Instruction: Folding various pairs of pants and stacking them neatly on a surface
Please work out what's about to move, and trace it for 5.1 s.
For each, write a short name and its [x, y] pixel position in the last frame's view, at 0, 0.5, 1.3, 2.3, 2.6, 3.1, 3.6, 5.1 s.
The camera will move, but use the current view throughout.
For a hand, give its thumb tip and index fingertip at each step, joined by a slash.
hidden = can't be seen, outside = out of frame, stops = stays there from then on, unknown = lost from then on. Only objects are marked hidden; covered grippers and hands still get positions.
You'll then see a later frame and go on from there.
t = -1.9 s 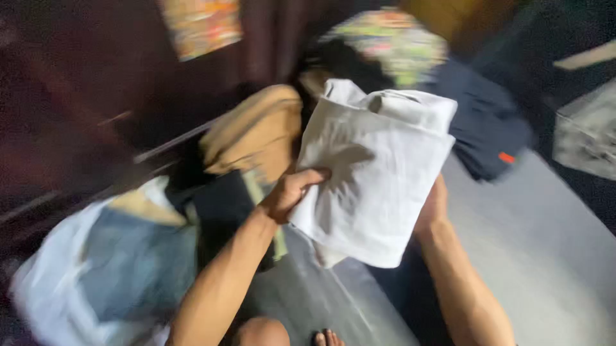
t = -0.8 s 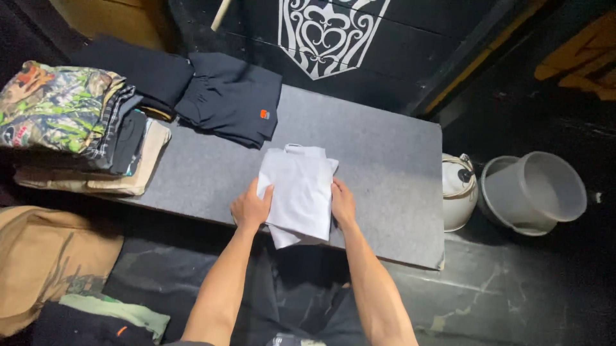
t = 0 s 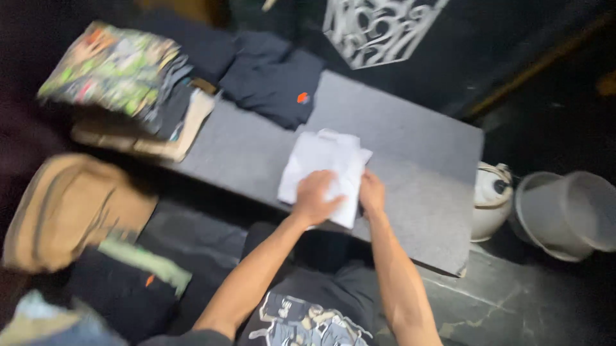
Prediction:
white jeans: [324, 175] [335, 166] [339, 166] [362, 173] [369, 185] [376, 186] [378, 200] [373, 197]
left hand: [342, 201]/[330, 173] [334, 217]/[332, 187] [344, 213]/[329, 184] [319, 169]/[326, 152] [315, 172]/[309, 161] [347, 190]/[349, 173] [279, 171]/[277, 157] [242, 152]/[249, 142]
right hand: [360, 174]/[356, 171] [369, 167]/[371, 166] [374, 163]/[369, 166] [428, 191]/[426, 189] [445, 211]/[446, 204] [442, 215]/[444, 213] [490, 246]/[510, 243] [566, 297]/[596, 300]

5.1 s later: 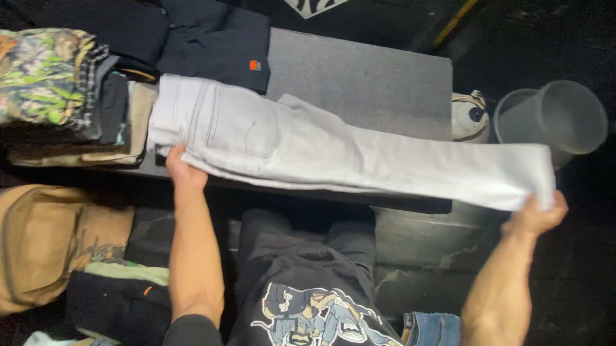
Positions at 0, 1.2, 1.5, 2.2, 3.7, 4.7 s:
white jeans: [332, 154] [321, 154] [316, 151] [325, 158] [317, 152] [314, 171]
left hand: [179, 145]/[185, 133] [254, 178]/[252, 163] [279, 190]/[275, 181] [394, 228]/[411, 216] [201, 156]/[202, 156] [207, 151]/[204, 145]
right hand: [528, 196]/[553, 191] [476, 215]/[487, 210] [460, 202]/[451, 207] [507, 200]/[508, 196] [413, 202]/[412, 195] [482, 209]/[483, 212]

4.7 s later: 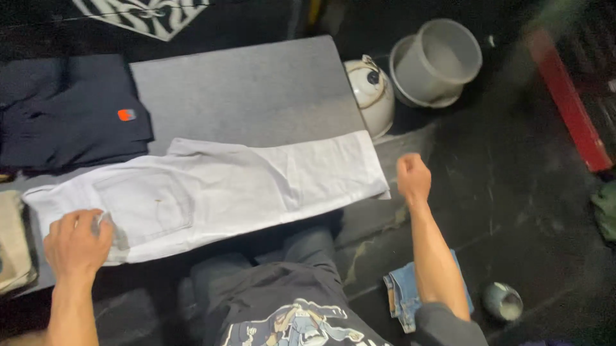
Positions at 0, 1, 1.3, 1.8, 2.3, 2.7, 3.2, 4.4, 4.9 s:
white jeans: [236, 192] [231, 188] [227, 198] [232, 186] [229, 171] [226, 174] [225, 174] [225, 180] [222, 183]
left hand: [108, 222]/[102, 216] [127, 190]/[112, 181] [131, 170]/[116, 159] [138, 174]/[118, 174] [129, 195]/[101, 180] [122, 199]/[91, 188] [99, 228]/[59, 232] [74, 234]/[48, 249] [139, 213]/[110, 199]
right hand: [400, 161]/[402, 162] [394, 189]/[398, 184] [350, 146]/[356, 136] [293, 151]/[300, 141] [222, 123]/[230, 123] [173, 121]/[187, 128] [191, 131]/[201, 117] [272, 193]/[277, 162] [291, 188]/[294, 164]

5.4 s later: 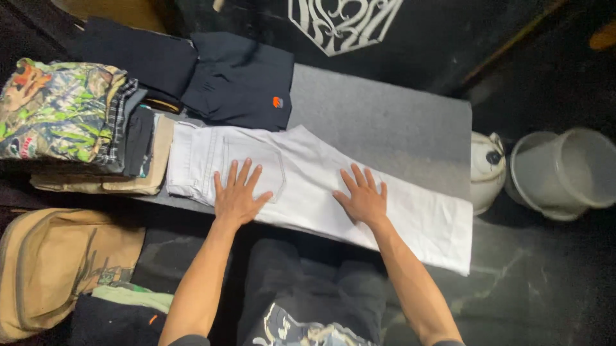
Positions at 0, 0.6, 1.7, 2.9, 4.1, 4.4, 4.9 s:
white jeans: [316, 187] [318, 183] [323, 196] [333, 208] [327, 205] [328, 205] [335, 201]
left hand: [271, 194]/[259, 167] [268, 192]/[263, 169] [264, 147]/[263, 140] [237, 179]/[229, 152] [296, 176]/[291, 163] [318, 200]/[319, 177] [314, 198]/[321, 184]
right hand: [334, 191]/[343, 167] [296, 128]/[308, 122] [425, 207]/[431, 198] [293, 208]/[291, 181] [364, 207]/[353, 192] [396, 208]/[401, 189] [474, 264]/[450, 270]

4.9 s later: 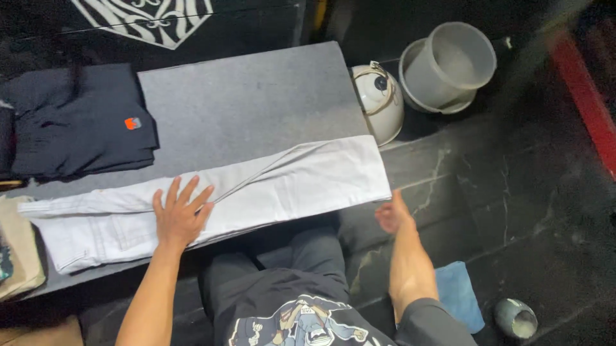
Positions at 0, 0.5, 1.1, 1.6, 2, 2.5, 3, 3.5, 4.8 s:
white jeans: [236, 200] [245, 194] [208, 200] [204, 207] [199, 208] [202, 210] [200, 203] [203, 205] [191, 204]
left hand: [211, 207]/[211, 190] [211, 205]/[211, 189] [204, 201]/[207, 193] [208, 194]/[201, 192] [213, 196]/[200, 193] [212, 195]/[202, 194] [210, 194]/[204, 196] [200, 211]/[196, 201] [187, 219]/[179, 212]
right hand: [397, 188]/[382, 202] [424, 165]/[427, 153] [235, 223]/[218, 212] [229, 238]/[212, 225] [226, 237]/[217, 221] [287, 150]/[297, 143] [284, 149]/[294, 142] [213, 200]/[201, 180] [176, 176]/[181, 167]

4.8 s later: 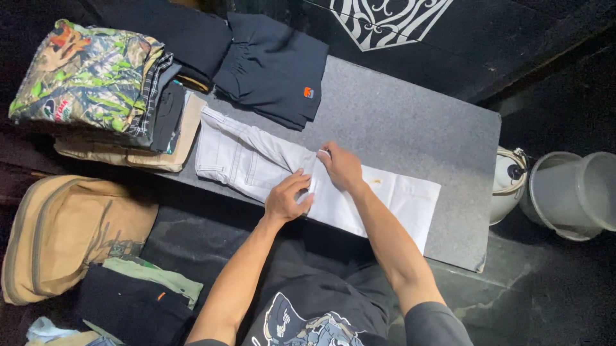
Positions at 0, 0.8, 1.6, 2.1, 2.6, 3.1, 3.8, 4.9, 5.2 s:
white jeans: [318, 185] [317, 186] [319, 189] [320, 189] [322, 194] [322, 192] [388, 205] [388, 198] [385, 205]
left hand: [310, 194]/[308, 185] [240, 178]/[215, 175] [337, 184]/[319, 170] [328, 179]/[320, 180] [296, 171]/[294, 170] [221, 167]/[199, 167] [410, 240]/[413, 225] [378, 187]/[378, 163] [342, 182]/[324, 165]
right hand: [319, 155]/[324, 150] [316, 186]/[318, 165] [423, 185]/[430, 184] [421, 186]/[432, 190] [325, 198]/[328, 174] [317, 202]/[314, 177] [486, 209]/[455, 184] [388, 193]/[398, 171] [436, 203]/[459, 194]

